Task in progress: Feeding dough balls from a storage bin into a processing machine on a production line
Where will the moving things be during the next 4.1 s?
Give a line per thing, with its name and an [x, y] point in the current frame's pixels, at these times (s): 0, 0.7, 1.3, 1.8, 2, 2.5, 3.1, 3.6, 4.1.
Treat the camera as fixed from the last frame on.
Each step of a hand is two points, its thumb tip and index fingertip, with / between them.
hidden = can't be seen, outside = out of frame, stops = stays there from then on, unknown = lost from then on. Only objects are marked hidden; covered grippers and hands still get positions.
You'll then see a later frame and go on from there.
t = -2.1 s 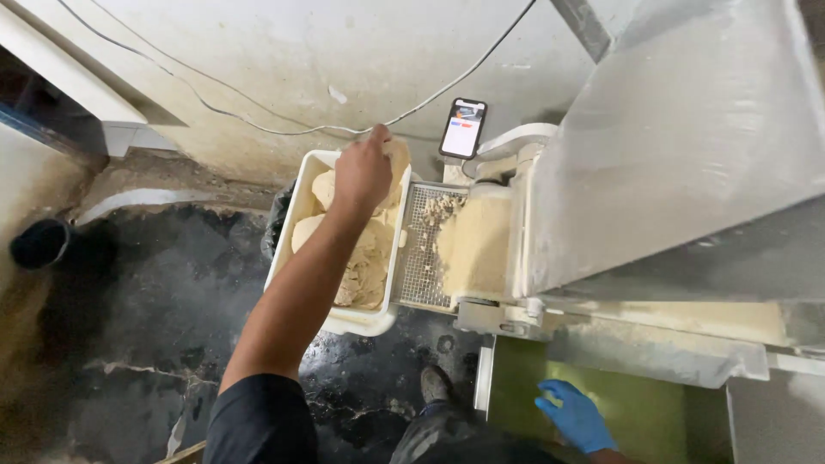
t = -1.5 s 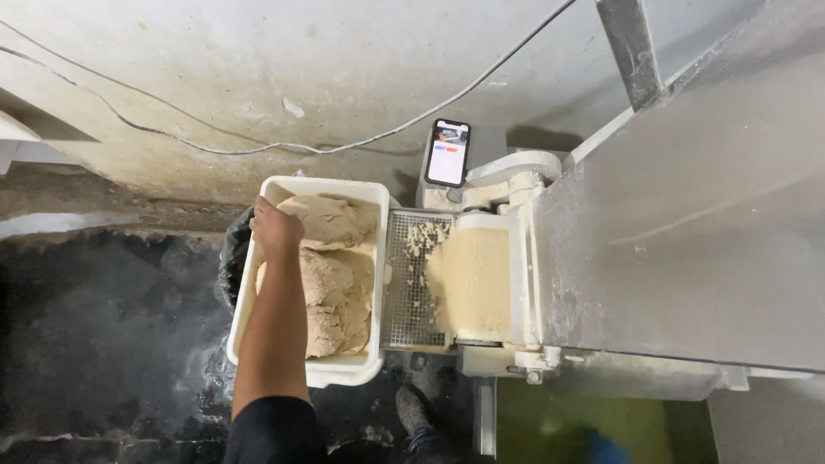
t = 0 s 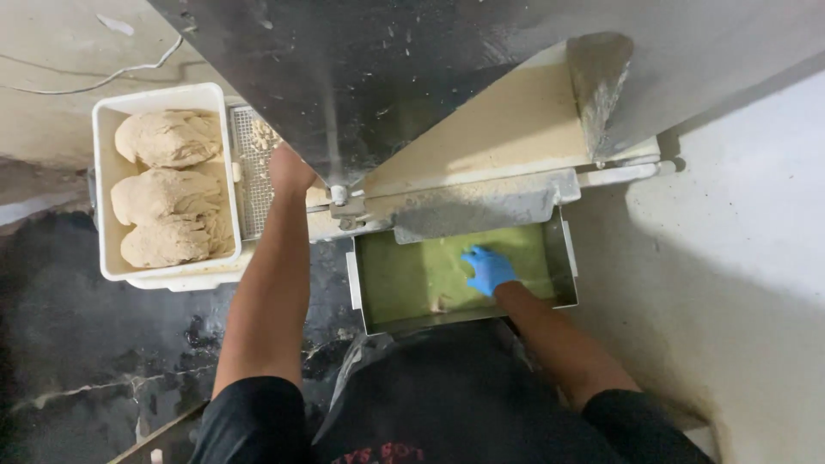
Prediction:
breaded cutlet: hidden [285, 141] [276, 122] [271, 206] [314, 273] [463, 149] [434, 135] hidden hidden
chicken cutlet: [484, 265] [506, 273] [499, 291] [493, 293] [490, 295] [489, 292] [520, 253] [516, 244] [499, 226]
left hand: [318, 152]/[307, 151] [298, 151]/[292, 143] [251, 106]/[251, 91] [249, 196]/[249, 183] [296, 252]/[294, 244] [441, 161]/[469, 140] [423, 206]/[424, 183] [391, 289]/[393, 271] [481, 297]/[493, 259]
right hand: [468, 281]/[464, 258] [497, 286]/[495, 266] [505, 292]/[507, 294] [499, 305]/[497, 295] [492, 307]/[493, 293] [490, 295]/[494, 296] [524, 248]/[525, 237] [529, 236]/[524, 224] [526, 216]/[523, 202]

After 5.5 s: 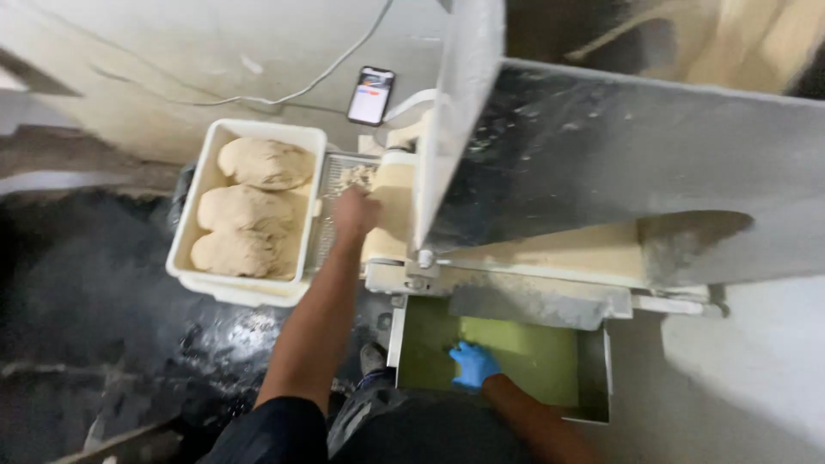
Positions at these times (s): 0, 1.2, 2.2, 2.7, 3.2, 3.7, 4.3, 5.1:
breaded cutlet: [365, 206] [265, 151] [262, 161] stops
chicken cutlet: hidden hidden [369, 206] [371, 196] [387, 195] [379, 188] [377, 187] [334, 189]
chicken cutlet: hidden hidden [501, 362] [503, 386] [532, 351] [510, 361] [533, 230] hidden
left hand: [382, 204]/[371, 205] [243, 137]/[248, 136] [400, 213]/[381, 200] [373, 204]/[371, 195] [371, 190]/[375, 179] [378, 183]/[377, 173] [372, 174]/[372, 165] [290, 162]/[302, 155]
right hand: [449, 382]/[443, 346] [464, 378]/[467, 375] [500, 365]/[505, 355] [514, 396]/[522, 393] [538, 356]/[543, 356] [513, 359]/[509, 346] [499, 264]/[506, 252] [481, 363]/[494, 376]

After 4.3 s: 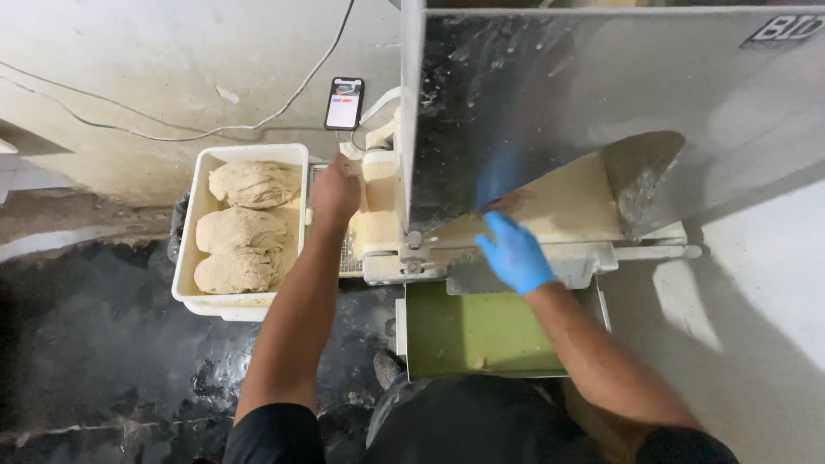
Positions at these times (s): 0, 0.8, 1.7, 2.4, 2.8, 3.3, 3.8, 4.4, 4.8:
chicken cutlet: [357, 187] [317, 190] [229, 233] stops
chicken cutlet: [508, 204] hidden hidden hidden [352, 200] [352, 195] [335, 186] [416, 302] [516, 194]
chicken cutlet: hidden [491, 347] [507, 336] [488, 348] [499, 338] [525, 329] [533, 350] [540, 350] [549, 343]
left hand: [351, 176]/[350, 168] [272, 172]/[283, 165] [292, 234]/[277, 221] [377, 210]/[369, 213] [356, 207]/[350, 205] [342, 187]/[339, 172] [323, 175]/[319, 166] [403, 301]/[411, 288] [504, 200]/[508, 191]
right hand: [483, 240]/[488, 228] [485, 342]/[500, 354] [510, 346]/[511, 337] [492, 347]/[486, 345] [504, 353]/[505, 340] [532, 336]/[520, 321] [536, 361]/[540, 351] [539, 364]/[541, 354] [554, 349]/[558, 345]

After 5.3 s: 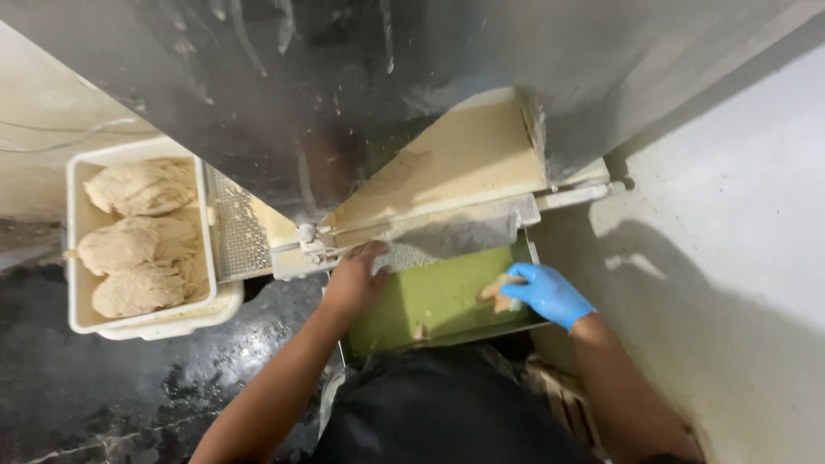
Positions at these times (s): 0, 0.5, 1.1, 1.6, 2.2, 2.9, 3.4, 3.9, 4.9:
chicken cutlet: [400, 169] hidden hidden hidden hidden [250, 188] [219, 190] [129, 291] [115, 298]
chicken cutlet: [503, 293] [499, 268] [476, 296] [447, 254] [436, 179] [416, 180] hidden hidden hidden
left hand: [386, 273]/[388, 254] [357, 314]/[354, 302] [240, 237]/[228, 229] [291, 185]/[273, 183] [288, 200]/[278, 203] [238, 189]/[236, 180] [190, 189]/[186, 164] [95, 273]/[106, 269] [281, 195]/[272, 199]
right hand: [504, 292]/[505, 289] [515, 257]/[513, 255] [490, 281]/[490, 275] [471, 226]/[469, 222] [388, 239]/[398, 209] [413, 259]/[405, 254] [483, 324]/[481, 292] unknown

